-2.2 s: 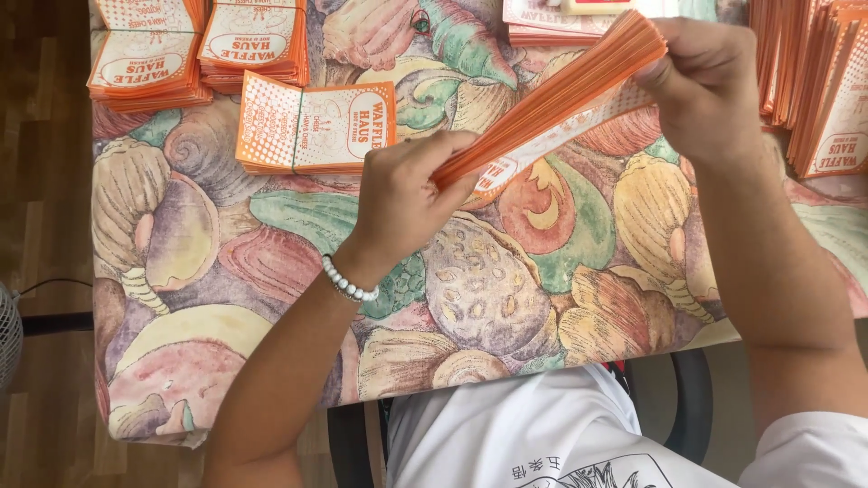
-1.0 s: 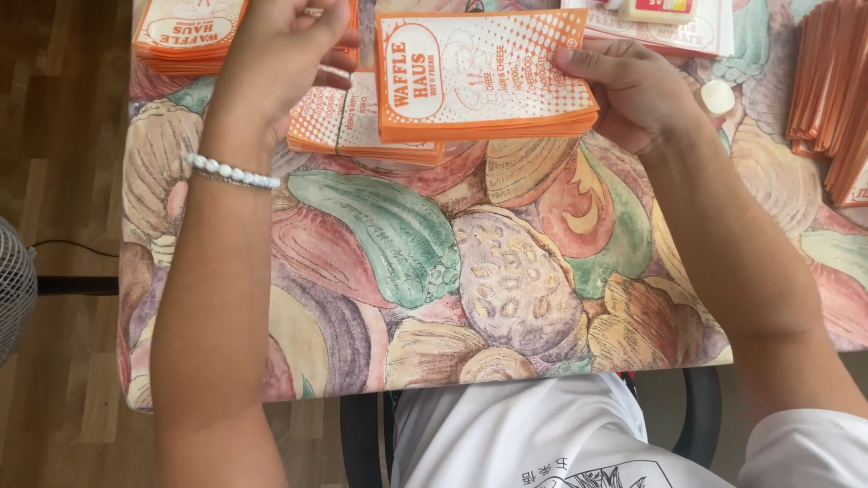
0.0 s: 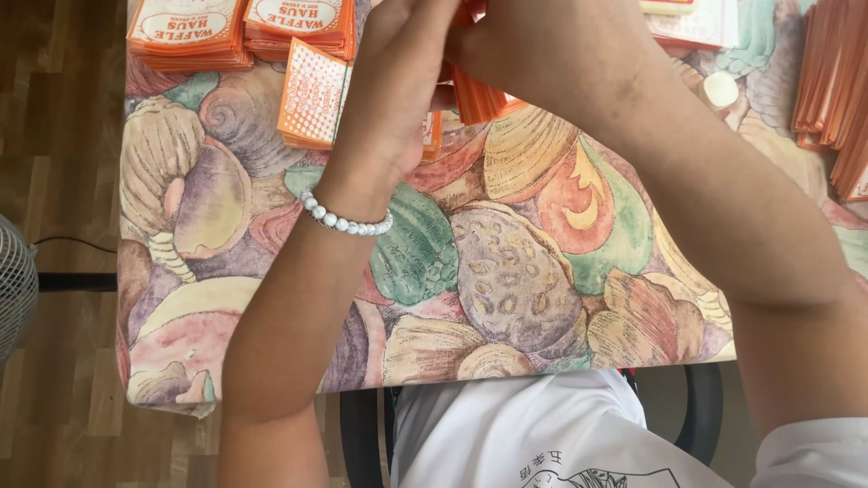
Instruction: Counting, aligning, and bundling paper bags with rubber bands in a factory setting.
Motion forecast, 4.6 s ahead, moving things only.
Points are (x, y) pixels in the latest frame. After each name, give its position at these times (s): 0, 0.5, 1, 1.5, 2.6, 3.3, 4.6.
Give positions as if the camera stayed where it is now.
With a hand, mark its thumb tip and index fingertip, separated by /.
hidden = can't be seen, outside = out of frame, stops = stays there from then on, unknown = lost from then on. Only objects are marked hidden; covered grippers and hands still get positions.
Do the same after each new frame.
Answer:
stack of orange and white paper bags: (477, 84) (469, 67) (282, 58) (263, 83) (343, 89) (387, 83) (434, 89)
left hand: outside/(478, 8) (373, 46)/(371, 55) (178, 40)/(167, 65) (148, 63)/(147, 46) (249, 81)/(259, 65) (298, 93)/(303, 84) (354, 108)/(363, 64)
right hand: (510, 40)/(513, 30) (452, 36)/(467, 0) (390, 71)/(411, 103) (352, 96)/(364, 118) (409, 76)/(405, 85) (450, 63)/(447, 72) (521, 36)/(436, 44)

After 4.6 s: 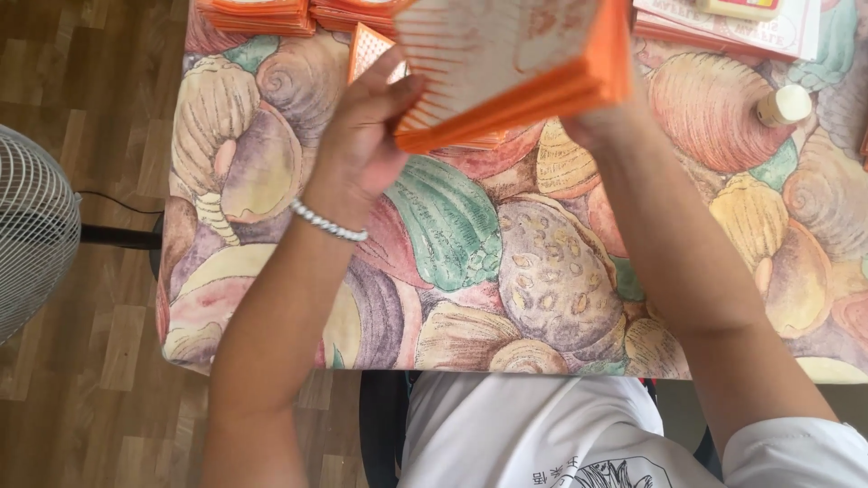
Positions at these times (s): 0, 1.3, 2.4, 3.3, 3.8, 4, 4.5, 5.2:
stack of orange and white paper bags: (513, 70) (479, 60) (668, 117) (512, 94) (509, 92) (509, 89) (505, 97) (501, 104)
green rubber band: (399, 107) (399, 107) (399, 107) (405, 77) (426, 77) (427, 93) (426, 95) (446, 99)
left hand: (427, 83)/(433, 41) (416, 54)/(421, 41) (612, 120)/(599, 115) (420, 99)/(396, 104) (417, 83)/(427, 99) (406, 111)/(440, 103) (450, 82)/(441, 57) (469, 88)/(448, 49)

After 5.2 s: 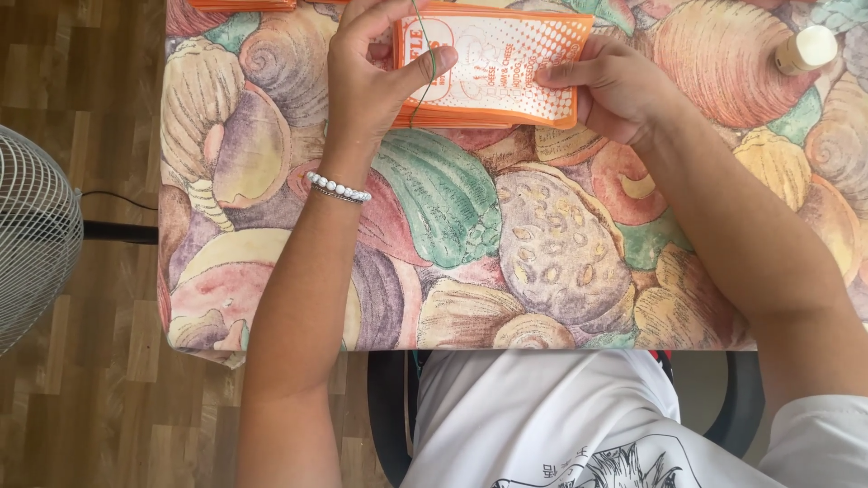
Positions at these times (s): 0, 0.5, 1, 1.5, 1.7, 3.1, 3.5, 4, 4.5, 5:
stack of orange and white paper bags: (491, 65) (491, 46) (467, 70) (459, 66) (451, 70) (566, 42) (560, 51) (561, 71) (574, 65) (554, 71)
green rubber band: (430, 61) (438, 69) (447, 73) (470, 63) (461, 67) (573, 35) (567, 42) (563, 65) (580, 52) (553, 63)
left hand: (453, 48)/(429, 6) (462, 52)/(433, 10) (472, 71)/(436, 17) (485, 66)/(450, 22) (470, 68)/(422, 20) (556, 67)/(521, 7) (536, 67)/(552, 10) (546, 73)/(550, 60) (536, 74)/(530, 55) (524, 49)/(493, 22)
right hand: (540, 81)/(520, 45) (545, 55)/(527, 27) (512, 78)/(494, 44) (495, 78)/(481, 52) (483, 78)/(468, 49) (572, 97)/(573, 39) (591, 55)/(572, 42) (576, 73)/(573, 11) (610, 46)/outside (601, 46)/(597, 24)

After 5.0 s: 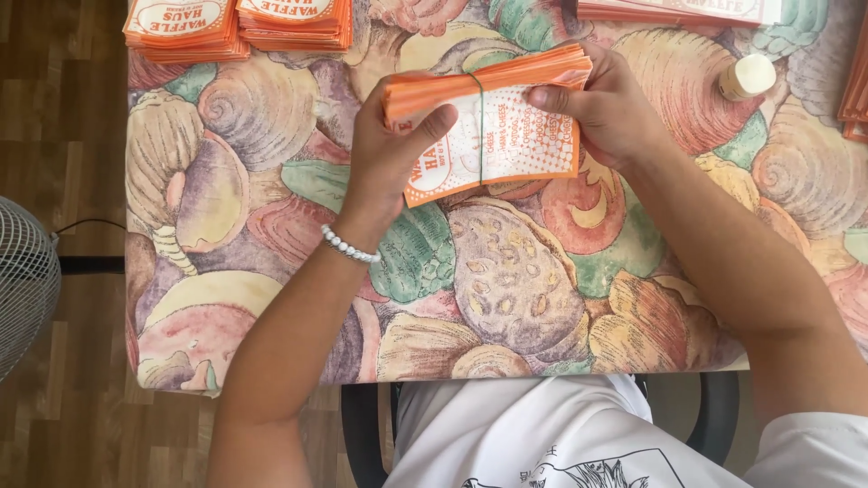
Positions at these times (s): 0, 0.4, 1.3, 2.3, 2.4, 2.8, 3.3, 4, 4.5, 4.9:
stack of orange and white paper bags: (486, 125) (486, 125) (482, 126) (497, 130) (497, 133) (498, 136) (510, 142) (507, 142) (491, 122) (461, 134)
green rubber band: (481, 119) (485, 125) (488, 121) (490, 133) (490, 138) (489, 150) (491, 152) (494, 154) (488, 122) (486, 101)
left hand: (451, 109)/(425, 80) (430, 115)/(428, 84) (458, 127)/(461, 71) (453, 140)/(471, 94) (461, 148)/(475, 101) (492, 159)/(496, 108) (486, 161)/(507, 128) (480, 156)/(501, 120) (457, 145)/(433, 63) (474, 132)/(461, 65)
right hand: (527, 101)/(524, 79) (507, 141)/(533, 65) (485, 149)/(487, 63) (534, 170)/(563, 72) (526, 176)/(534, 114) (522, 179)/(533, 107) (608, 102)/(572, 94) (598, 96)/(587, 83) (620, 113)/(642, 11) (470, 155)/(450, 85)

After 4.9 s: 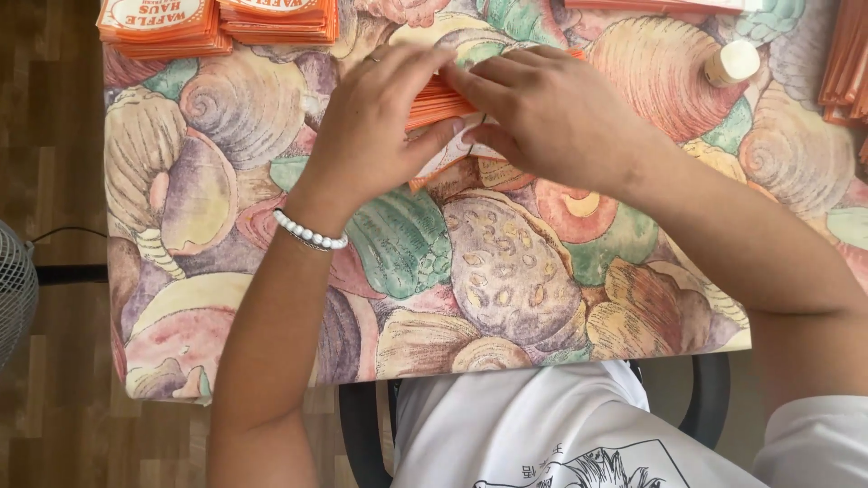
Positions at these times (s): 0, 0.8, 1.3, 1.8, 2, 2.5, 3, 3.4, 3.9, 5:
stack of orange and white paper bags: (458, 119) (476, 60) (488, 67) (481, 60) (483, 64) (488, 68) (492, 70) (476, 53) (504, 64) (458, 82)
green rubber band: (484, 83) (471, 47) (485, 88) (482, 86) (478, 96) (483, 100) (474, 106) hidden hidden (460, 76)
left hand: (471, 117)/(456, 49) (465, 101)/(429, 41) (459, 102)/(450, 77) (456, 103)/(455, 83) (452, 104)/(431, 56) (461, 43)/(480, 12) (452, 24)/(475, 4) (402, 114)/(415, 42) (390, 65)/(451, 107) (402, 115)/(375, 43)
right hand: (468, 141)/(446, 69) (519, 28)/(522, 5) (485, 108)/(516, 119) (511, 79)/outside (508, 81)/outside (519, 91)/outside (491, 116)/outside (479, 101)/(471, 107) (506, 90)/(506, 77) (497, 98)/outside

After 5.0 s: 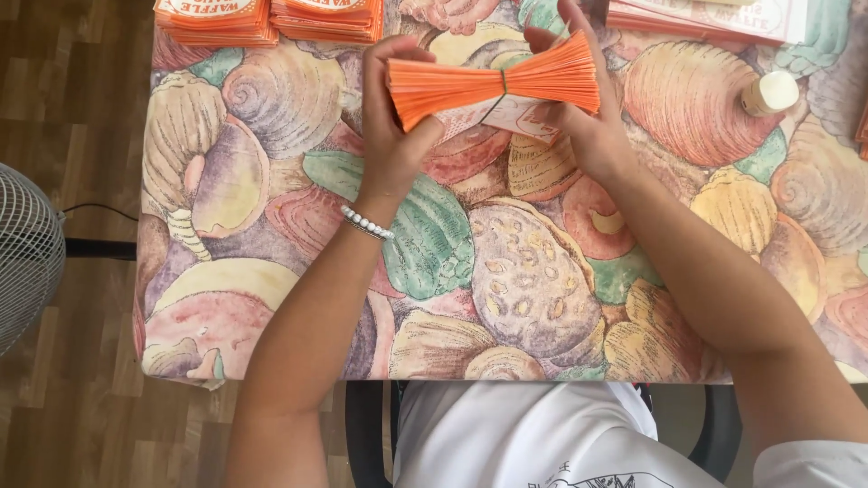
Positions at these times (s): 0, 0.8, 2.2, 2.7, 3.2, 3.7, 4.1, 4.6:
stack of orange and white paper bags: (499, 92) (480, 84) outside outside outside outside stops
green rubber band: (503, 87) (473, 99) outside outside outside outside stops
few loose orange paper bags: hidden hidden hidden hidden hidden outside outside (643, 4)
left hand: (438, 121)/(421, 48) (454, 118)/(443, 72) outside outside outside (591, 27)/(594, 16) (581, 141)/(591, 127) (617, 27)/outside
right hand: (534, 111)/(566, 6) (490, 108)/(478, 43) (433, 107)/(419, 93) (433, 109)/(420, 95) (600, 37)/(599, 9) outside outside (677, 18)/(657, 7)

